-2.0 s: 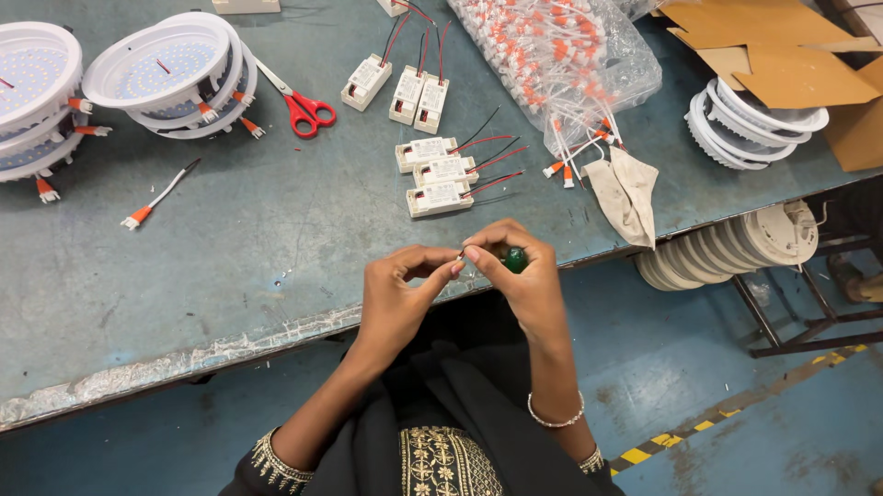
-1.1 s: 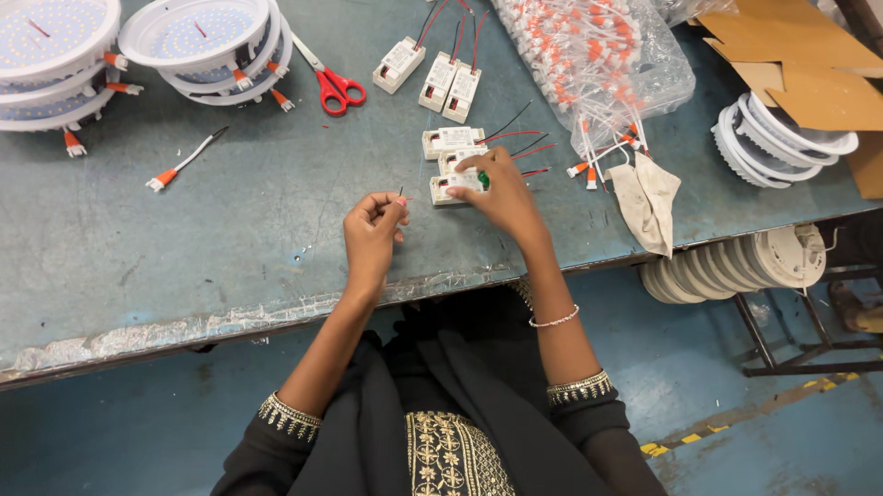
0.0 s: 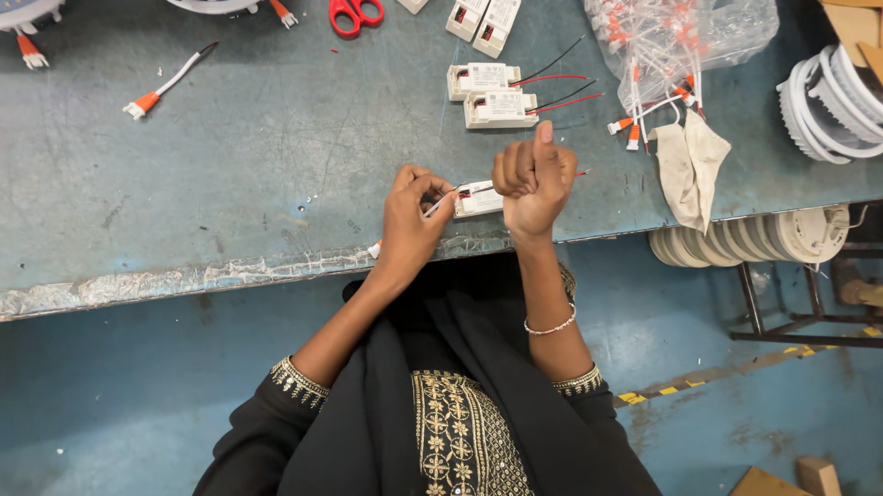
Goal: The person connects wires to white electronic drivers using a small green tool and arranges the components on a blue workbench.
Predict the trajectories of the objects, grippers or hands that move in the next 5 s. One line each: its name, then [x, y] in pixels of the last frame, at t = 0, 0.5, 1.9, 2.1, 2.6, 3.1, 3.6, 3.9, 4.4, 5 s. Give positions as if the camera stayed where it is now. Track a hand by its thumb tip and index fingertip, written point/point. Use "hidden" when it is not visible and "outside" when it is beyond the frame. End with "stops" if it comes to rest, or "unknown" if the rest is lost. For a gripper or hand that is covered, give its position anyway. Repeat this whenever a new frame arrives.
green-handled screwdriver: [502, 185] [486, 188] [483, 196] [479, 195] [482, 196] [485, 199] [489, 199] [484, 199] [482, 204] [488, 206]
white driver with red and black leads: [481, 198] [476, 201] [473, 210] [471, 210] [471, 213] [476, 218] stops
white wire with orange connector: [426, 214] [424, 219] [423, 226] [424, 228] [415, 238] [419, 242] stops
left hand: [453, 197]/[449, 193] [456, 203]/[450, 197] [455, 210]/[451, 204] [459, 211]/[449, 205] [453, 218]/[449, 207] [456, 220]/[455, 206] [460, 218]/[458, 206] [457, 218]/[455, 204] [460, 226]/[457, 209] [460, 229]/[460, 215]
right hand: [556, 129]/[537, 187] [520, 143]/[517, 194] [514, 150]/[512, 201] [504, 144]/[503, 193] [504, 141]/[506, 192] [505, 146]/[509, 197] [506, 149]/[507, 199] [499, 146]/[501, 198] [497, 152]/[499, 204] [506, 153]/[506, 203]

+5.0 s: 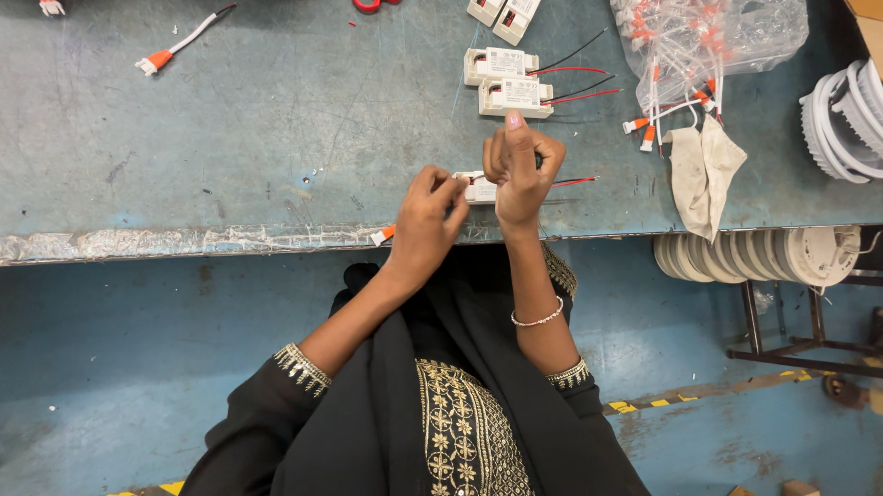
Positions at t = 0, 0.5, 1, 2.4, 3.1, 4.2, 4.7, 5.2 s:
green-handled screwdriver: [495, 172] [493, 169] [489, 165] [531, 202] [529, 167] [639, 139] [675, 155] [700, 180]
white driver with red and black leads: [486, 187] [483, 185] [480, 185] [499, 185] [481, 151] hidden hidden hidden
white wire with orange connector: [422, 214] [424, 201] [415, 188] [416, 199] [395, 151] hidden hidden hidden
white wire with orange connector: [651, 107] [651, 107] [651, 107] [651, 107] [651, 107] [651, 107] [663, 103] [680, 124]
left hand: [464, 195]/[465, 181] [460, 179]/[451, 178] [454, 164]/[446, 169] [471, 178]/[462, 178] [424, 175]/[432, 152] [420, 349]/[505, 322] outside outside
right hand: [519, 119]/[514, 171] [516, 114]/[513, 167] [511, 109]/[510, 163] [506, 207]/[512, 168] [487, 182]/[503, 136] [622, 131]/[645, 136] [663, 137]/[670, 149] [692, 147]/[698, 159]

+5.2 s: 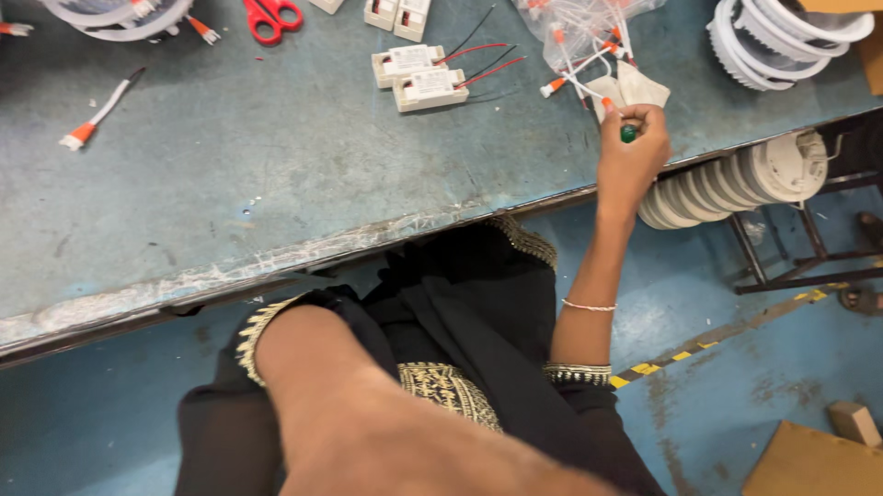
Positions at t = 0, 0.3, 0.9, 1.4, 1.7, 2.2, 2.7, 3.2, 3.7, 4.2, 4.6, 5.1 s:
green-handled screwdriver: [628, 134] [608, 134] [582, 235] [518, 219] [520, 201] [488, 211] [471, 109] [463, 163] [472, 199] [464, 189] [468, 174] [434, 170]
white driver with red and black leads: [429, 91] [429, 91] [429, 91] [429, 91] [429, 91] [429, 91] [429, 89] [434, 169] [436, 167] [432, 187] stops
white wire with orange connector: [582, 84] [575, 77] [544, 150] [453, 205] [464, 181] [457, 184] [372, 145] [378, 166] [393, 189] [378, 197] stops
left hand: outside outside [366, 224]/[404, 195] [461, 179]/[467, 164] [460, 189]/[459, 180] [452, 184]/[450, 180] [382, 135]/[387, 137] [397, 163]/[397, 162] [414, 184]/[420, 183] [403, 180]/[401, 182] [406, 185]/[404, 185] [408, 187]/[405, 188]
right hand: [610, 104]/[621, 114] [589, 113]/[603, 111] [579, 194]/[580, 190] [487, 208]/[482, 203] [476, 181]/[477, 177] [469, 175]/[467, 177] [439, 102]/[448, 93] [434, 174]/[446, 145] [433, 184]/[435, 175] [434, 178]/[443, 163] [525, 116]/[508, 175] [468, 118]/[469, 175]

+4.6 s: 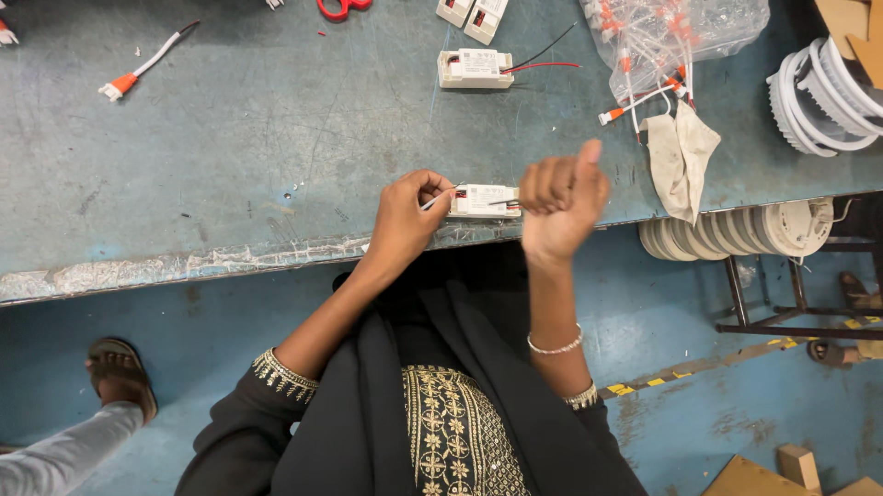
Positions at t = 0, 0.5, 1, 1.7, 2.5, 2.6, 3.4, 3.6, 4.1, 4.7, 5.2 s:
green-handled screwdriver: [527, 200] [493, 189] [487, 189] stops
white wire with orange connector: [425, 207] [423, 209] [424, 210] [410, 204] [417, 203] [418, 203] [415, 219] stops
right hand: [600, 154]/[566, 207] [541, 146]/[525, 199] [521, 142]/[516, 194] [518, 141]/[517, 193] [536, 139]/[528, 191] [530, 139]/[524, 191] [516, 128]/[515, 181] stops

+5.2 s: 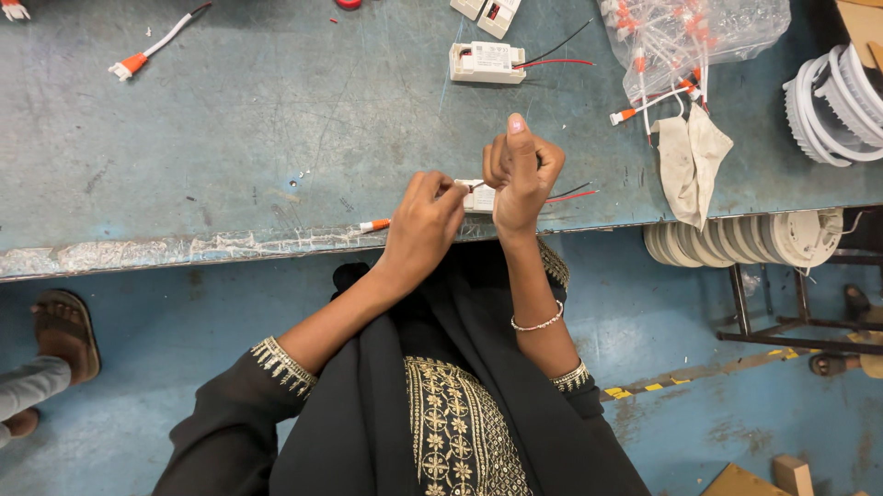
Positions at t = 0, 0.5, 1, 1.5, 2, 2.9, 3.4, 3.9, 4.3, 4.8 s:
green-handled screwdriver: [494, 179] [497, 179] [495, 178] [510, 209] [561, 183] [634, 147] [525, 270] [565, 227] [552, 228] [533, 155]
white driver with red and black leads: [483, 197] [486, 197] [483, 197] [482, 198] [521, 19] hidden hidden hidden hidden hidden
white wire with orange connector: [414, 214] [418, 207] [417, 197] [407, 202] outside hidden hidden hidden hidden hidden
white wire with orange connector: [648, 103] [648, 103] [648, 103] [648, 103] [648, 103] [644, 101] [507, 197] [512, 200] [501, 199] [430, 148]
left hand: [460, 203]/[465, 188] [461, 192]/[456, 188] [457, 189]/[458, 187] [453, 201]/[461, 178] [387, 197]/[383, 178] [391, 197]/[392, 182] [505, 169]/[514, 146] [503, 204]/[514, 193] [507, 197]/[507, 193] [436, 142]/[443, 147]
right hand: [522, 122]/[519, 177] [525, 123]/[522, 177] [520, 118]/[519, 173] [485, 220]/[493, 177] [505, 14]/[543, 21] [627, 139]/[636, 151] [496, 249]/[492, 254] [540, 189]/[535, 188] [528, 194]/[525, 196] [500, 136]/[501, 134]

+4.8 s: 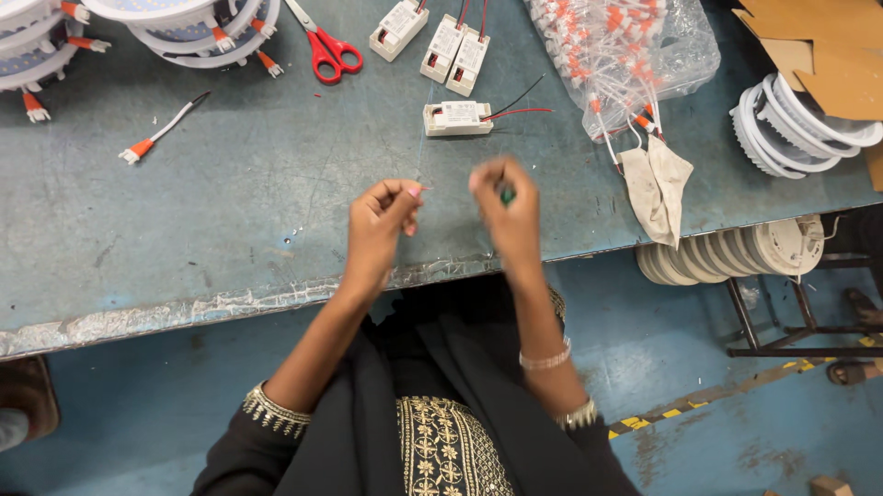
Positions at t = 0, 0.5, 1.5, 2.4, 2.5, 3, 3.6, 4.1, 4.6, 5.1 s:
green-handled screwdriver: [506, 196] [474, 201] [505, 235] [458, 209] [455, 208] [457, 207] [462, 206] [459, 205] stops
white driver with red and black leads: [458, 118] [451, 181] [455, 219] stops
white wire with orange connector: [408, 198] [405, 207] [403, 221] [397, 231] [398, 231] [401, 231] [393, 228] [396, 228] [403, 221] [404, 215]
left hand: [416, 192]/[423, 196] [420, 205]/[426, 206] [428, 212]/[431, 213] [430, 218]/[424, 215] [430, 218]/[424, 216] [432, 220]/[426, 218] [433, 218]/[429, 215] [436, 217]/[427, 213] [439, 219]/[436, 215] [430, 210]/[423, 211]
right hand: [474, 181]/[475, 179] [446, 194]/[459, 161] [482, 207]/[482, 220] [484, 166]/[485, 209] [477, 164]/[481, 207] [477, 156]/[482, 200] [488, 155]/[492, 197] [481, 161]/[486, 203] [481, 147]/[490, 190] [476, 145]/[484, 186]

